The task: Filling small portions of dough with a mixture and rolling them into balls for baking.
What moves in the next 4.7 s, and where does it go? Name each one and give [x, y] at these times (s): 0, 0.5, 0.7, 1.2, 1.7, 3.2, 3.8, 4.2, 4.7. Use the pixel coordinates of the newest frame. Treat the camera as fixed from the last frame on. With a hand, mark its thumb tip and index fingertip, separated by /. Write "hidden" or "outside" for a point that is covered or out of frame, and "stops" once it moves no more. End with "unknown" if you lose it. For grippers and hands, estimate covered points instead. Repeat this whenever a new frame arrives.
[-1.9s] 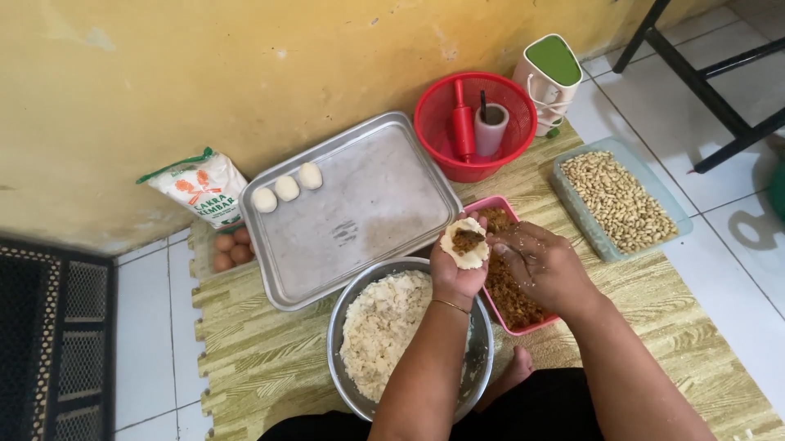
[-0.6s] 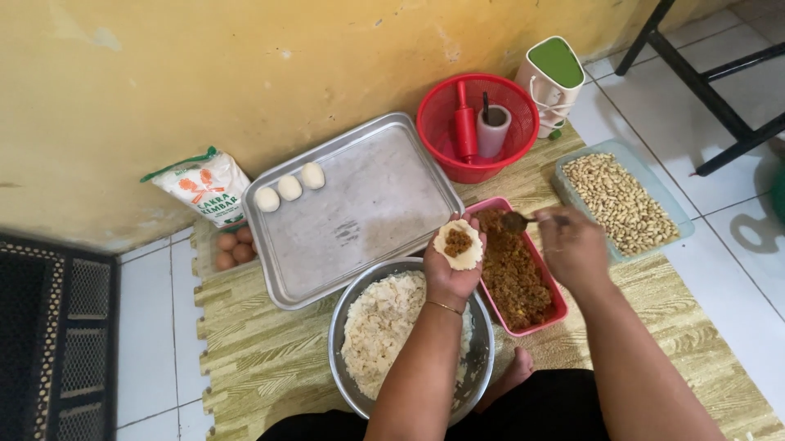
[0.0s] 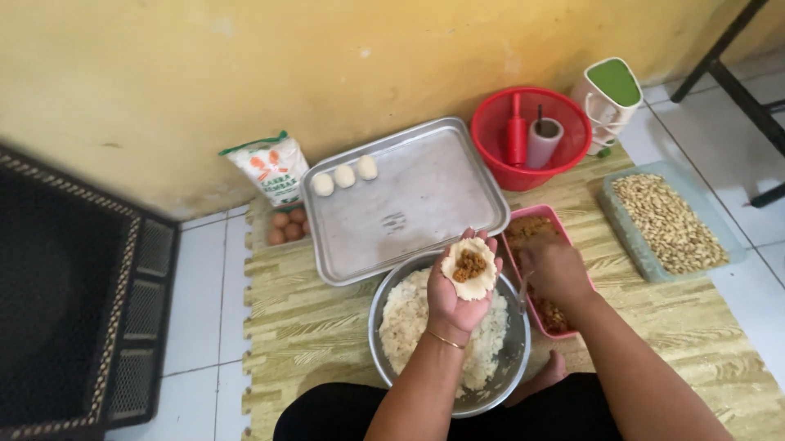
portion of white dough with filling: [470, 268] [428, 297] [421, 300] [419, 303] [451, 291] [482, 257] [486, 257] [495, 255] [505, 243]
metal spoon: [524, 284] [514, 287] [514, 287] [514, 287] [514, 287] [564, 237] [573, 237] [592, 226] [563, 223]
left hand: [447, 247]/[468, 229] [410, 278]/[427, 259] [401, 282]/[419, 262] [402, 284]/[423, 264] [429, 272]/[448, 257] [463, 240]/[482, 228] [467, 241]/[486, 228] [475, 239]/[493, 226] [484, 225]/[502, 212]
right hand: [519, 257]/[525, 259] [434, 313]/[435, 283] [427, 319]/[424, 290] [422, 313]/[416, 293] [513, 262]/[501, 257] [557, 235]/[558, 239] [576, 237]/[566, 239] [599, 221]/[588, 220] [561, 225]/[553, 221]

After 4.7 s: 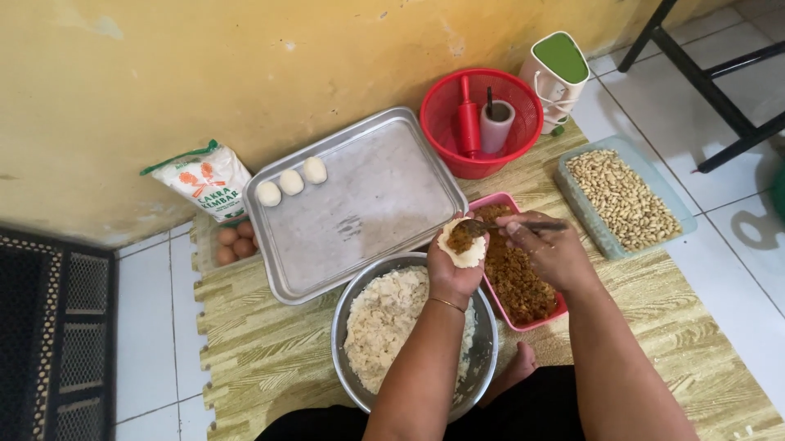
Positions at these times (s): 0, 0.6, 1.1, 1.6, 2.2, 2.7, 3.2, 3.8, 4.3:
portion of white dough with filling: [462, 243] [459, 239] [451, 240] [444, 246] [397, 291] [369, 314] [364, 316] stops
metal spoon: [513, 227] [500, 225] [523, 224] [485, 267] [478, 274] [470, 281] stops
left hand: [440, 226]/[457, 211] [438, 225]/[454, 208] [431, 224]/[447, 209] [424, 229]/[439, 213] [374, 272]/[388, 260] [347, 293]/[357, 282] [342, 297]/[356, 285] [338, 295]/[353, 285] [341, 296]/[352, 295]
right hand: [511, 228]/[504, 224] [505, 230]/[496, 226] [519, 221]/[520, 241] [493, 260]/[482, 259] [411, 282]/[400, 264] [379, 302]/[369, 292] [370, 345]/[360, 300] [368, 348]/[358, 301] [380, 318]/[358, 310]

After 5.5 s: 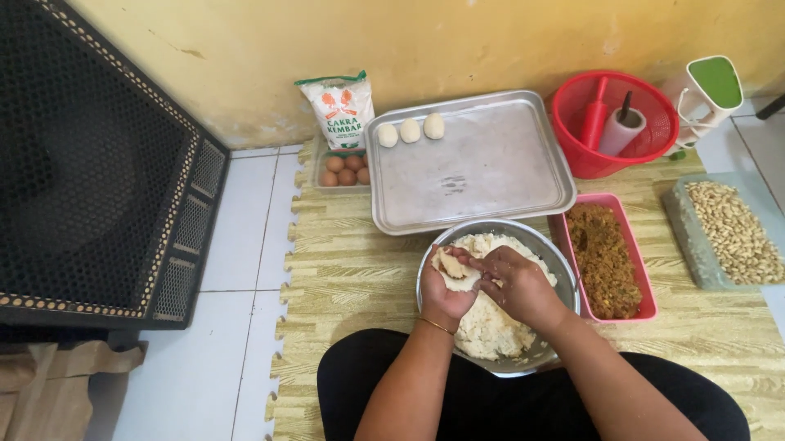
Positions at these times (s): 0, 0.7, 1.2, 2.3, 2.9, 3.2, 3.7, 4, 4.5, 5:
portion of white dough with filling: [455, 268] [454, 269] [451, 268] [456, 269] [458, 265] [462, 269] [465, 279] stops
left hand: [432, 242]/[444, 253] [437, 246]/[445, 256] [443, 247]/[450, 251] [447, 248]/[459, 254] [443, 249]/[455, 253] [446, 250]/[458, 257] [446, 248]/[466, 256] [450, 247]/[468, 259] [452, 247]/[475, 249] [448, 248]/[468, 252]
right hand: [480, 284]/[479, 273] [471, 284]/[475, 273] [459, 288]/[465, 270] [452, 285]/[465, 269] [451, 271]/[460, 269] [449, 277]/[462, 256] [476, 275]/[464, 270] [461, 284]/[463, 263] [462, 281]/[464, 276] [465, 276]/[463, 263]

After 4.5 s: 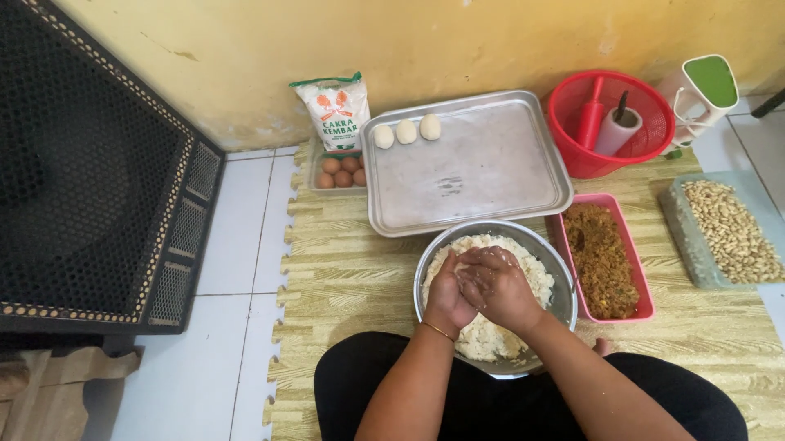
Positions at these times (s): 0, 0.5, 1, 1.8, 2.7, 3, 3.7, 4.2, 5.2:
portion of white dough with filling: [470, 281] [467, 281] [470, 278] [481, 267] [489, 269] [468, 277] [462, 285] [462, 290] [462, 298]
left hand: [451, 247]/[474, 250] [446, 249]/[466, 252] [442, 246]/[478, 239] [426, 252]/[454, 245] [438, 241]/[463, 240] [439, 246]/[472, 241] [442, 256]/[470, 262] [438, 258]/[457, 251] [437, 259]/[484, 257]
right hand: [461, 282]/[463, 277] [463, 277]/[461, 264] [484, 250]/[488, 219] [507, 243]/[480, 234] [515, 237]/[481, 234] [490, 258]/[474, 239] [465, 276]/[462, 251] [468, 274]/[458, 271] [454, 293]/[453, 273]

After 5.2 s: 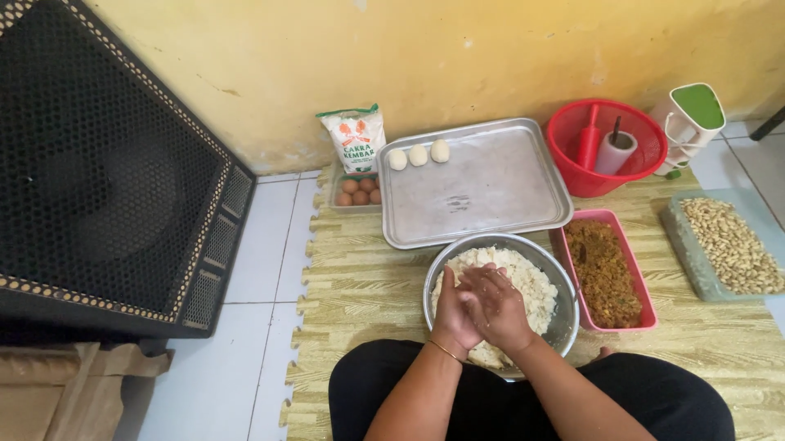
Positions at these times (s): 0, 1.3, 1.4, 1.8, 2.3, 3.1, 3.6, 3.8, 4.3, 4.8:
portion of white dough with filling: [470, 301] [479, 291] [478, 290] [475, 289] [470, 287] [477, 291] [469, 284] [473, 283] [477, 285] [499, 290]
left hand: [446, 266]/[490, 264] [447, 258]/[488, 260] [453, 265]/[491, 269] [447, 262]/[477, 264] [450, 263]/[480, 252] [449, 263]/[471, 252] [448, 264]/[466, 264] [453, 260]/[471, 272] [454, 257]/[483, 273] [451, 264]/[457, 242]
right hand: [461, 294]/[461, 276] [500, 266]/[487, 251] [472, 282]/[468, 268] [478, 276]/[473, 267] [477, 301]/[467, 262] [497, 272]/[473, 258] [477, 311]/[475, 272] [473, 306]/[473, 273] [471, 304]/[476, 270] [517, 256]/[495, 268]

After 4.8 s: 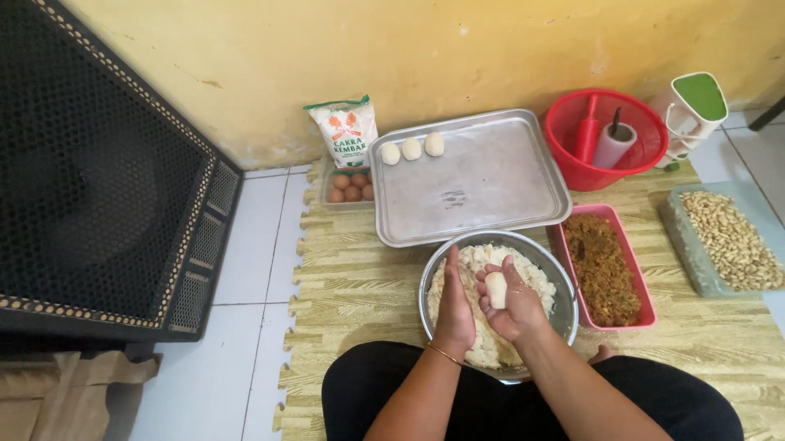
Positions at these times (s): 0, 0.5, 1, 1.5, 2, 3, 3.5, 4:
portion of white dough with filling: [495, 289] [497, 285] [463, 288] [469, 292] hidden hidden [476, 289] [481, 289]
left hand: [447, 266]/[452, 242] [447, 266]/[465, 256] [437, 266]/[469, 259] [436, 265]/[475, 261] [440, 264]/[468, 254] [455, 264]/[474, 261] [457, 272]/[486, 271] [446, 269]/[463, 252]
right hand: [514, 255]/[492, 267] [520, 254]/[494, 259] [461, 298]/[467, 258] [461, 294]/[470, 258] [468, 287]/[468, 267] [462, 293]/[456, 262] [460, 292]/[466, 266] [495, 267]/[482, 252]

